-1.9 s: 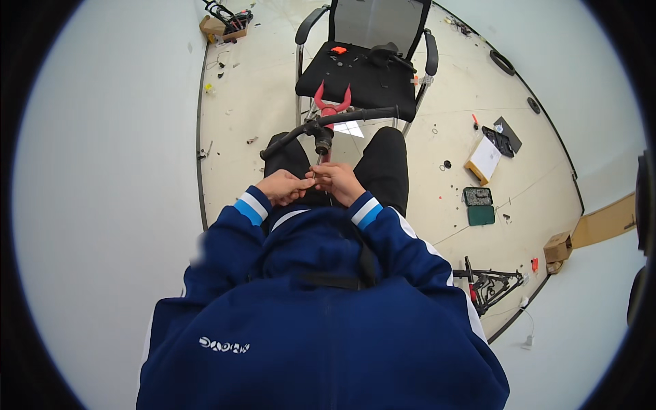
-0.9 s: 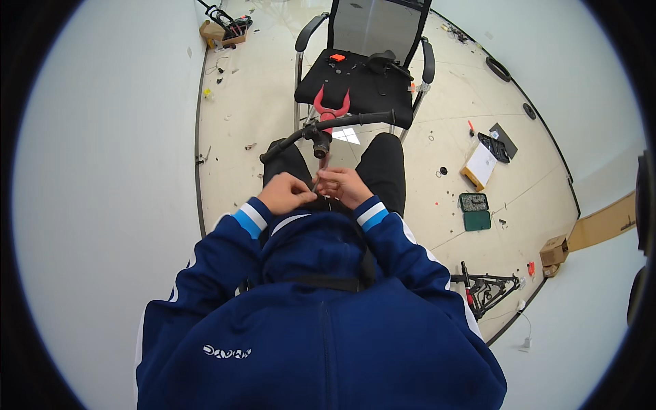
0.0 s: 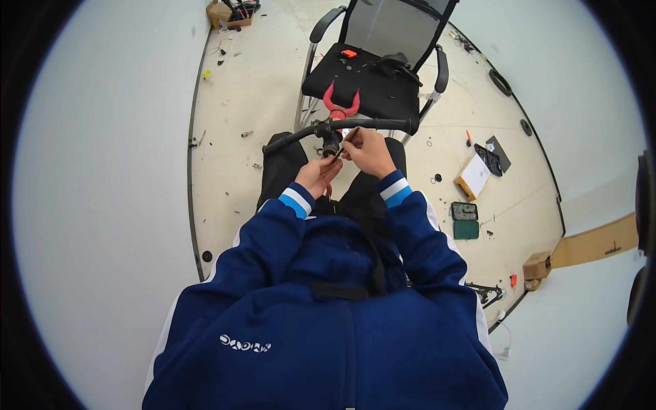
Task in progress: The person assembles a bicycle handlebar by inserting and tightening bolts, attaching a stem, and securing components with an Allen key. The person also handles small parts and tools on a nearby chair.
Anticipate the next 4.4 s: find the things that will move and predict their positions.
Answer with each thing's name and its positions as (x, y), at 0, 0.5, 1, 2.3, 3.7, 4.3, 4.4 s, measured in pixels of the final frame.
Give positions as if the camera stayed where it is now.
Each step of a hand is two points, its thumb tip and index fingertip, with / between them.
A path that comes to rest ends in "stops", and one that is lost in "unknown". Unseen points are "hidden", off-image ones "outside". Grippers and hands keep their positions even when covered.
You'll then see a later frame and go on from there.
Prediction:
black handlebar and red fork assembly: (329, 129) (324, 132) (328, 129) (326, 136) (329, 135) (325, 180) (324, 180)
larger black Allen key: (345, 145) (330, 147) (343, 153) (330, 171) (332, 157) stops
left hand: (329, 156)/(336, 156) (326, 157)/(329, 156) (329, 154)/(332, 153) (327, 117)/(318, 120) (308, 145)/(306, 158) (329, 110)/(322, 115) (329, 110)/(322, 114)
right hand: (346, 142)/(348, 143) (330, 137)/(331, 128) (343, 154)/(355, 151) (337, 175)/(345, 173) (346, 165)/(350, 167) stops

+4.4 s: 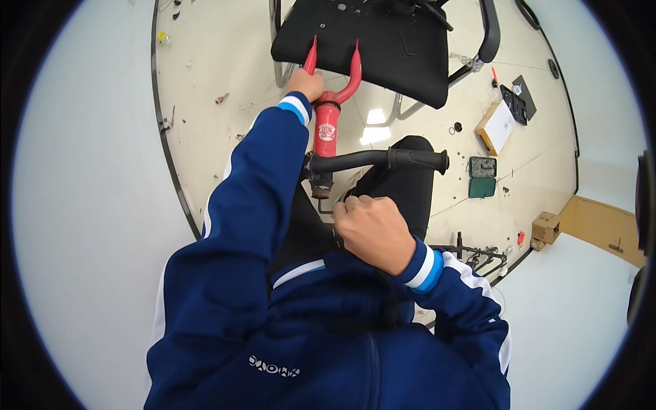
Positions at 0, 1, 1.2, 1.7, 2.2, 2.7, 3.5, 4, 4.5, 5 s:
black handlebar and red fork assembly: (322, 165) (320, 152) (320, 152) (336, 137) (318, 157) (314, 151) (326, 164) (331, 173) stops
larger black Allen key: (327, 212) (315, 186) (344, 179) (407, 164) (453, 155) (422, 45) (396, 49) stops
smaller dark Allen key: (403, 45) (403, 45) (403, 45) (403, 45) (403, 45) (403, 45) (403, 45) (403, 45) (403, 45) (406, 61)
left hand: (318, 72)/(309, 75) (282, 162)/(285, 163) (316, 187)/(314, 185) (342, 167)/(339, 162) (275, 163)/(276, 161) (237, 169)/(239, 170) (205, 146)/(211, 158) (284, 172)/(264, 153) (340, 196)/(320, 159) (341, 195)/(320, 158)
right hand: (348, 219)/(352, 219) (313, 200)/(322, 198) (317, 197)/(323, 196) (333, 193)/(344, 190) (445, 156)/(445, 162) (426, 56)/(434, 49) (404, 178)/(398, 172) (425, 151)/(424, 142) (403, 55)/(407, 50) (405, 77)/(414, 76)

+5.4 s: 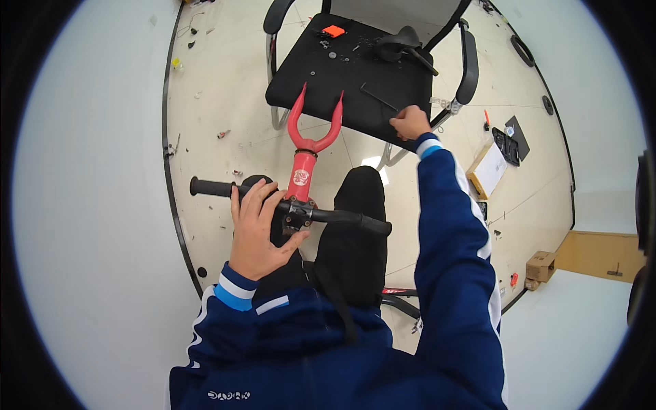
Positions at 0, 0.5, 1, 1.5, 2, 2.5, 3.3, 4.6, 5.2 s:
smaller dark Allen key: (400, 117) (342, 243) (330, 230) (320, 202) (316, 199) (318, 201) (350, 197) (326, 212) (347, 185)
left hand: (302, 232)/(284, 195) (319, 251)/(322, 239) (342, 245)/(346, 247) (301, 219)/(292, 197) (302, 219)/(297, 195) (304, 218)/(298, 193) (234, 184)/(216, 167) (200, 154)/(208, 175) (199, 159)/(206, 177)
right hand: (395, 121)/(400, 125) (380, 232)/(375, 226) (328, 210)/(320, 199) (330, 199)/(325, 194) (334, 204)/(322, 198) (326, 204)/(322, 199) (406, 204)/(407, 192) (286, 262)/(307, 261) (363, 197)/(363, 191)

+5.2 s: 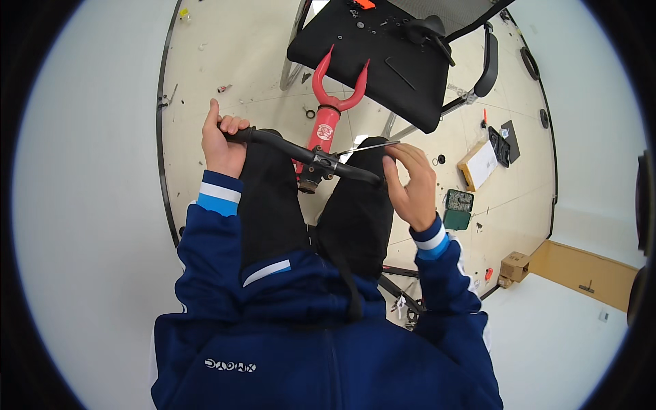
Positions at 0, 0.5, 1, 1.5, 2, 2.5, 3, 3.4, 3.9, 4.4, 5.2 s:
smaller dark Allen key: (369, 148) (347, 128) (343, 120) (334, 118) (344, 122) (361, 136) (365, 158) (369, 176) (345, 146) (284, 167) (372, 152)
left hand: (212, 100)/(216, 121) (215, 99)/(218, 121) (216, 101)/(220, 123) (218, 99)/(222, 121) (219, 98)/(223, 121) (221, 91)/(225, 116) (225, 91)/(227, 113) stops
right hand: (388, 160)/(387, 155) (350, 101)/(353, 120) (337, 77)/(352, 105) (327, 89)/(339, 112) (340, 88)/(340, 112) (372, 105)/(363, 121) (289, 151)/(306, 155) (372, 191)/(361, 172) (362, 131)/(364, 138) (272, 166)/(290, 164) (390, 128)/(383, 158)

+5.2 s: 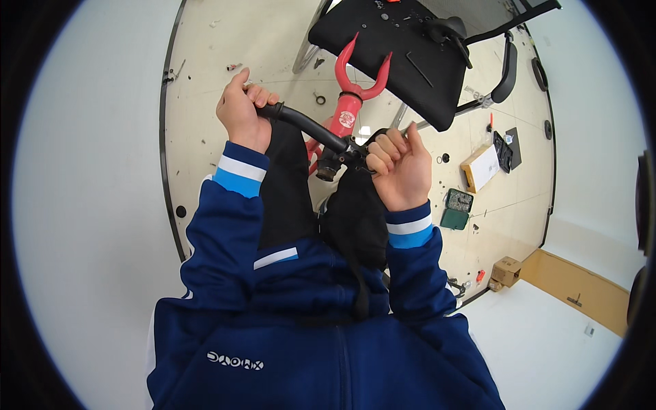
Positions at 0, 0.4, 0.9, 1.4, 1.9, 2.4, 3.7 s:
smaller dark Allen key: (393, 143) (394, 159) (395, 157) (393, 158) (388, 154) (380, 155) (343, 122)
right hand: (414, 122)/(405, 151) (420, 147)/(404, 165) (423, 148)/(406, 164) (419, 147)/(403, 166) (413, 133)/(399, 153) (407, 113)/(410, 133) (321, 85)/(329, 103)

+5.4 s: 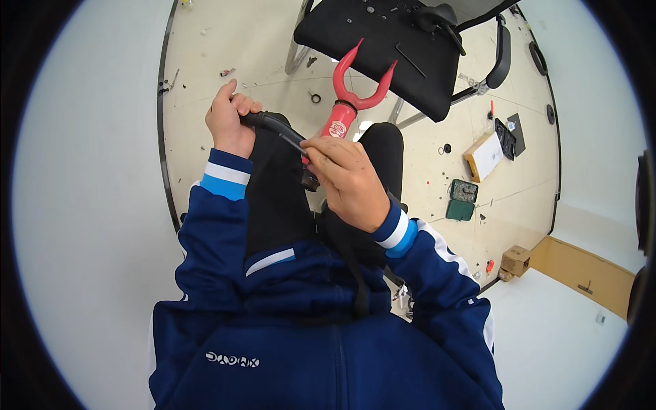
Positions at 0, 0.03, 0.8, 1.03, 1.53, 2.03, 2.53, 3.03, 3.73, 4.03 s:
black handlebar and red fork assembly: (326, 154) (326, 154) (335, 161) (326, 161) (326, 157) (337, 161) (339, 162) (332, 157) (336, 160) (337, 159)
smaller dark Allen key: (298, 148) (295, 151) (362, 154) (339, 127) (299, 217) (370, 160) (370, 162) (349, 141) (345, 181) (343, 198)
right hand: (317, 166)/(312, 147) (318, 170)/(310, 153) (380, 156)/(379, 134) (332, 152)/(339, 134) (327, 208)/(312, 202) (400, 149)/(394, 130) (380, 137)/(383, 137) (339, 112)/(345, 115) (274, 201)/(270, 182) (337, 249)/(334, 246)

